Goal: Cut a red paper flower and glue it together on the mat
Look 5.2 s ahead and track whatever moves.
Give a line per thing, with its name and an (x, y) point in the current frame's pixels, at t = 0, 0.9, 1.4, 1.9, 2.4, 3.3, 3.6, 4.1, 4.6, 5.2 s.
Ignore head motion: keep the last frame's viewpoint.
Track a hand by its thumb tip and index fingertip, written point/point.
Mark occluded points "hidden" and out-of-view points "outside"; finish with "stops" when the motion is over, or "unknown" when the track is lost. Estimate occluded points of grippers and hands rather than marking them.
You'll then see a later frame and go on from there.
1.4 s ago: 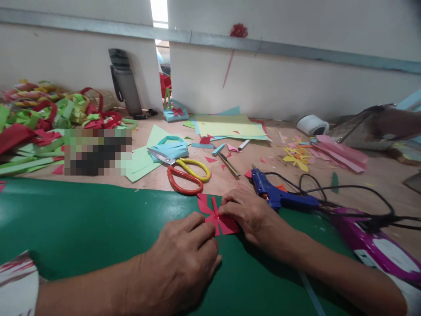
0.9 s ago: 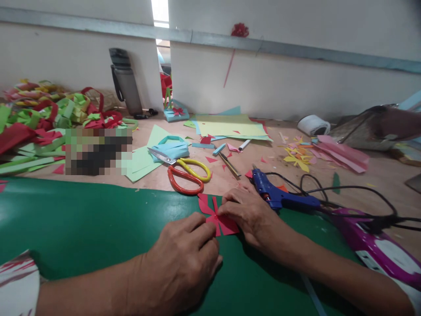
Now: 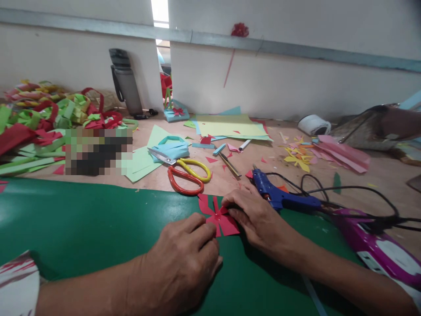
right hand: (233, 208)/(226, 214) (241, 228)/(238, 229) (236, 219)/(232, 223) (234, 219)/(225, 224) (233, 219)/(227, 224) (228, 218)/(231, 229) (226, 214)/(229, 227) stops

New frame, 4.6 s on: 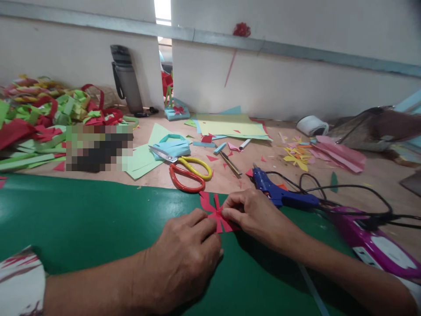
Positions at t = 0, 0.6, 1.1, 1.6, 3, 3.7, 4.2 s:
left hand: (224, 249)/(219, 249) (223, 247)/(219, 248) (222, 249)/(218, 250) (224, 248)/(218, 250) (224, 246)/(219, 250) (206, 219)/(211, 218) (224, 247)/(218, 227)
right hand: (226, 211)/(231, 224) (227, 212)/(229, 222) (225, 210)/(230, 224) (227, 211)/(223, 219) (236, 211)/(235, 218) (245, 233)/(236, 230) (251, 216)/(243, 219)

